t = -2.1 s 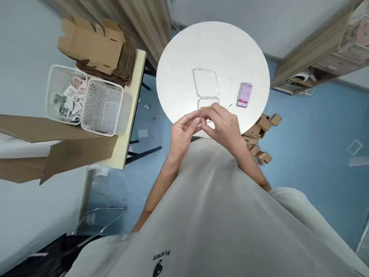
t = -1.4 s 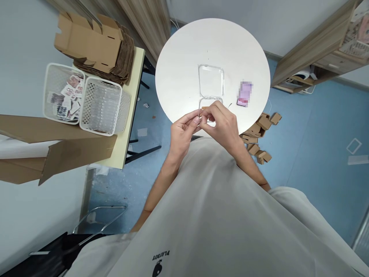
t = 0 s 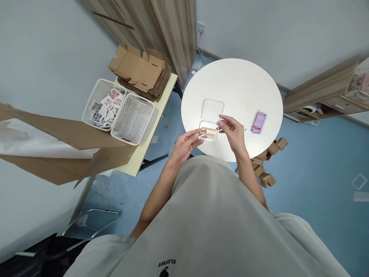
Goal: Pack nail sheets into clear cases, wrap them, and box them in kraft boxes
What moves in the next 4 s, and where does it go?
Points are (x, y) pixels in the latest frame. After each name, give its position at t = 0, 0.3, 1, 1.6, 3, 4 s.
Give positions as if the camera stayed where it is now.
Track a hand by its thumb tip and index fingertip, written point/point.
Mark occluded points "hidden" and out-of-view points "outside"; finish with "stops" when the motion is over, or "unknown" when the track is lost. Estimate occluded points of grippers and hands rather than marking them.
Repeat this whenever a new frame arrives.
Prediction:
clear hinged plastic case: (210, 120) (199, 118) (197, 124) (195, 127) stops
white sheet of pink press-on nails: hidden hidden hidden hidden (111, 101) (97, 102)
left hand: (200, 133)/(203, 130) (184, 127)/(189, 125) (121, 119)/(133, 115) (86, 111)/(93, 106) (100, 124)/(101, 119) (95, 117)/(92, 110)
right hand: (219, 121)/(218, 116) (199, 115)/(202, 116) unknown

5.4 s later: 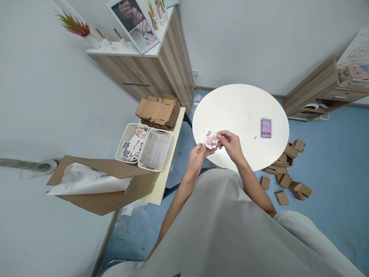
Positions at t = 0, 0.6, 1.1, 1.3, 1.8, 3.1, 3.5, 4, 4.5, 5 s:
left hand: (205, 142)/(212, 143) (202, 137)/(207, 137) (205, 138)/(205, 138) (206, 139)/(205, 141) (207, 142)/(208, 142) (207, 132)/(206, 135) (212, 135)/(210, 138) (209, 134)/(208, 137) (208, 133)/(206, 136) (205, 132)/(203, 137)
right hand: (216, 135)/(216, 136) (213, 131)/(212, 132) (218, 131)/(218, 135) (217, 131)/(216, 134) (210, 137)/(213, 139) (219, 133)/(217, 133) (211, 129)/(212, 131) (217, 129)/(216, 132) (228, 125)/(224, 126) (231, 124)/(228, 119)

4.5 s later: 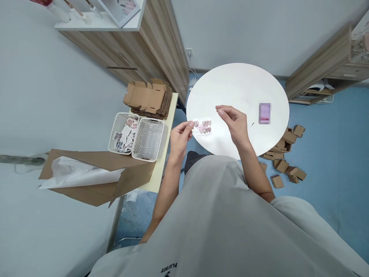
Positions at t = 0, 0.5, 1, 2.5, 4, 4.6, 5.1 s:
white sheet of pink press-on nails: (202, 126) (199, 124) (200, 123) (199, 121) stops
left hand: (196, 121)/(196, 125) (193, 120)/(192, 125) (193, 118)/(193, 125) (191, 116)/(190, 121) stops
right hand: (218, 110)/(215, 112) (223, 109)/(220, 104) (221, 115)/(221, 101) (198, 140)/(199, 138) (201, 138)/(199, 128) (199, 138)/(197, 130) (198, 138)/(196, 129)

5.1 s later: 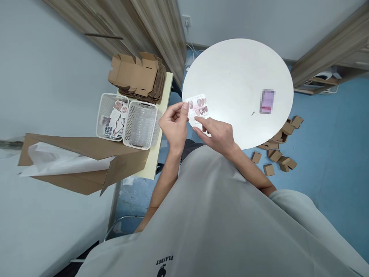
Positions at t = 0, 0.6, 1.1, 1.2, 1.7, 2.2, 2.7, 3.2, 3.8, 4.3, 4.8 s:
white sheet of pink press-on nails: (197, 106) (198, 105) (199, 103) (197, 103) (197, 104) (196, 105) (197, 107) (200, 110) (201, 112) stops
left hand: (188, 101)/(187, 106) (190, 99)/(189, 104) (188, 98)/(188, 104) (188, 97)/(187, 103) (188, 98)/(186, 104) (190, 100)/(188, 105) (190, 101)/(188, 105) (191, 105)/(190, 107) (191, 105)/(190, 108) (194, 110)/(195, 107) (202, 109)/(198, 105)
right hand: (194, 128)/(192, 117) (193, 127)/(193, 118) (190, 124)/(190, 125) (191, 123)/(190, 127) (199, 114)/(198, 117) (196, 106)/(196, 109) (195, 105)/(198, 107) (197, 111)/(196, 92) (210, 107)/(211, 92) (208, 119)/(206, 115) (199, 124)/(199, 122)

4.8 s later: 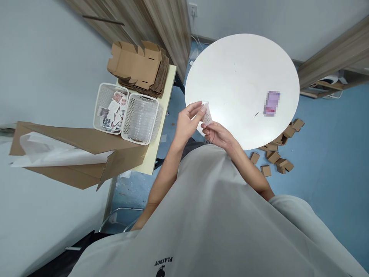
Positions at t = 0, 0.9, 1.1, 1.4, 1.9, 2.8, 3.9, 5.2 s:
clear hinged plastic case: (201, 116) (201, 116) (202, 114) (202, 119) (206, 125) (210, 121) (202, 110) (201, 105)
white sheet of pink press-on nails: (206, 114) (202, 116) (202, 116) (203, 121) (206, 124) (211, 121) (201, 109) (191, 113)
left hand: (207, 108)/(203, 103) (197, 117)/(194, 111) (197, 116)/(195, 109) (199, 116)/(198, 114) (201, 122)/(202, 118) (207, 121)/(205, 123) (191, 118)/(190, 120) (60, 183)/(62, 172)
right hand: (203, 124)/(203, 122) (204, 118)/(206, 119) (207, 115)/(209, 114) (208, 115)/(208, 113) (212, 120)/(210, 118) (215, 122)/(217, 114) (200, 112)/(204, 115) (67, 169)/(74, 159)

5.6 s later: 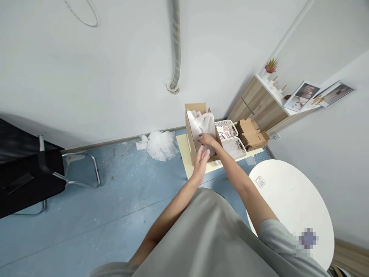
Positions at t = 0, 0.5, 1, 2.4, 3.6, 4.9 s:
clear hinged plastic case: (260, 182) (260, 182) (260, 182) (260, 182) (260, 185) (261, 204)
white sheet of pink press-on nails: (260, 182) (260, 182) (260, 182) hidden (257, 184) (259, 204)
white foam wrapping strip: (203, 127) (213, 114) (259, 146) (275, 205) (265, 199) (272, 203)
left hand: (208, 150)/(203, 144) (213, 151)/(209, 145) (247, 150)/(247, 149) (268, 192)/(269, 191) (256, 186)/(262, 183) (258, 210)/(263, 199)
right hand: (199, 141)/(198, 135) (206, 122)/(209, 114) (294, 157)/(296, 148) (292, 231)/(281, 227) (268, 217)/(265, 217) (275, 220)/(271, 217)

